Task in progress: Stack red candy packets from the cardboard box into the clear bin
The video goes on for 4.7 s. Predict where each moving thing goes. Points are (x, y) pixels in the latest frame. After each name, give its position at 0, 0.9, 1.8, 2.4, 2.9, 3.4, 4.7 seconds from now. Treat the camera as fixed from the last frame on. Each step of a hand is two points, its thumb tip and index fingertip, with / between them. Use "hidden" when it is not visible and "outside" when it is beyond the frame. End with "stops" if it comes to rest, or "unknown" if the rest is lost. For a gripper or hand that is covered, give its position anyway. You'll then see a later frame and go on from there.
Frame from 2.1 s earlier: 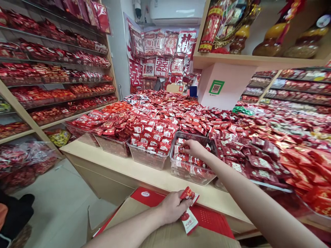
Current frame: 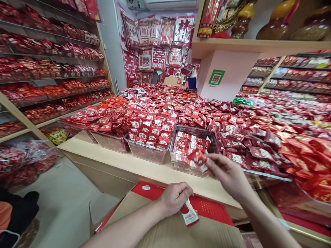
red and white candy packet: (199, 160) (195, 183) (184, 147) (181, 147) stops
red and white candy packet: (189, 212) (186, 221) (185, 222) (188, 218) (187, 217) (187, 217) (184, 220)
left hand: (192, 189)/(193, 198) (195, 198)/(195, 200) (193, 200)/(194, 205) stops
right hand: (205, 162)/(202, 156) (190, 170)/(188, 174) (187, 148)/(186, 142) (185, 147)/(181, 141) (183, 145)/(179, 143) (179, 141)/(183, 144) (182, 146)/(183, 143)

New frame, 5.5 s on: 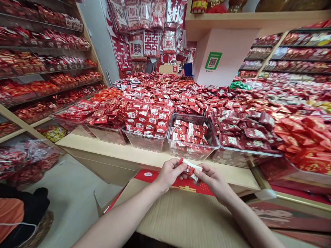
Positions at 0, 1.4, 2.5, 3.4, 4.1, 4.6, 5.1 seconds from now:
red and white candy packet: (190, 169) (195, 129) (194, 127) hidden hidden hidden hidden
left hand: (187, 163)/(187, 167) (187, 174)/(189, 174) (188, 179)/(191, 179) (188, 181)/(191, 181) (188, 182)/(191, 182) (188, 182)/(190, 182) (185, 185)/(188, 185)
right hand: (196, 169)/(195, 174) (196, 136)/(194, 133) (195, 126)/(196, 124) (187, 139)/(187, 137) (175, 140)/(178, 138) (188, 132)/(189, 132) (194, 191)/(193, 195)

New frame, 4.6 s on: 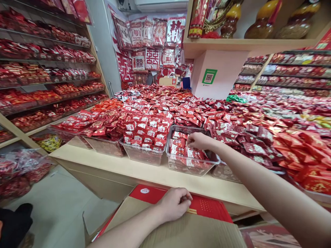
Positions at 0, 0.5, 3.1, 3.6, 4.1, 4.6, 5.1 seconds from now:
red and white candy packet: hidden hidden hidden (178, 195) (203, 183) (196, 189) (197, 186)
red and white candy packet: hidden hidden hidden (185, 185) (185, 189) (187, 199) (186, 194)
red and white candy packet: hidden hidden hidden hidden (185, 203) (185, 215) (187, 212)
left hand: (189, 203)/(192, 203) (186, 207)/(190, 207) (194, 204)/(194, 202) (172, 172)/(189, 177) (191, 196)/(192, 189) (191, 191)/(197, 190) (194, 197)/(188, 175)
right hand: (188, 146)/(189, 146) (196, 215)/(195, 220) unknown

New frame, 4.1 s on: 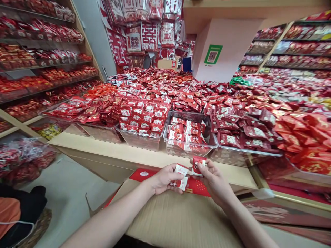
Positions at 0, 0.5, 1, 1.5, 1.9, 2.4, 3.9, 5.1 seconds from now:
red and white candy packet: (199, 165) (192, 171) (192, 168) (195, 171) (192, 181) (201, 131) stops
red and white candy packet: (180, 172) (182, 180) (182, 176) (183, 183) (184, 181) (180, 176) (179, 174) (179, 173)
red and white candy packet: (180, 183) (180, 194) (182, 191) (179, 198) (180, 197) (180, 190) (180, 188) (181, 187)
left hand: (186, 177)/(188, 171) (186, 173)/(192, 172) (189, 178)/(184, 159) (189, 177)/(191, 174) (188, 175)/(188, 181) (186, 172)/(185, 177) (185, 172)/(184, 176) (184, 176)/(183, 175)
right hand: (199, 164)/(198, 161) (196, 166)/(196, 166) (194, 169)/(190, 167) (193, 172)/(192, 171) (195, 178)/(194, 175) (203, 129)/(203, 128) (199, 134)/(199, 134) (202, 134)/(201, 135)

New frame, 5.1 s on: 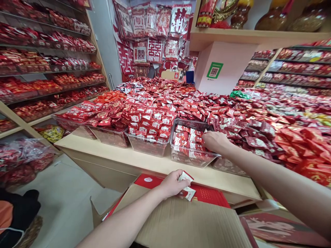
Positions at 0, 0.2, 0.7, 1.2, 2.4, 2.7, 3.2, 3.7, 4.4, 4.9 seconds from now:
red and white candy packet: (185, 178) (185, 176) (189, 178) (195, 173) (209, 157) (199, 145) (195, 144) hidden hidden hidden
red and white candy packet: (188, 193) (187, 192) (192, 198) (188, 191) (190, 195) (186, 192) (186, 193) stops
left hand: (191, 182)/(189, 181) (191, 181)/(189, 177) (196, 185)/(194, 168) (195, 179)/(191, 168) (195, 181)/(193, 175) (190, 179)/(189, 175) (190, 180)/(189, 177) stops
right hand: (207, 141)/(206, 142) (204, 140)/(205, 141) (199, 179)/(196, 182) (204, 177)/(200, 176) (215, 158)/(212, 152) (200, 147)/(198, 145) (201, 150)/(199, 150) (185, 140)/(181, 137) (204, 146)/(205, 143) (211, 142)/(210, 142)

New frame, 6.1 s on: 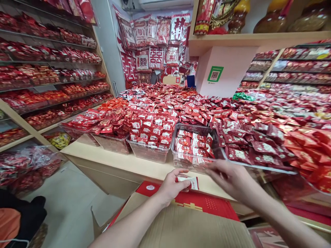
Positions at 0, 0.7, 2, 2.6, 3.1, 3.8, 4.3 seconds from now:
red and white candy packet: (188, 183) (194, 187) (196, 190) (194, 191) (198, 191) (198, 190) (199, 198)
left hand: (191, 181)/(188, 172) (197, 189)/(192, 178) (198, 189)/(196, 191) (198, 186)/(199, 188) (195, 183)/(197, 182) (200, 187)/(198, 189) (203, 200)/(199, 181)
right hand: (208, 169)/(205, 172) (199, 192)/(197, 190) (199, 192)/(202, 197) (202, 193)/(200, 194) (209, 187)/(202, 181) (202, 189)/(201, 191) (204, 191)/(203, 175)

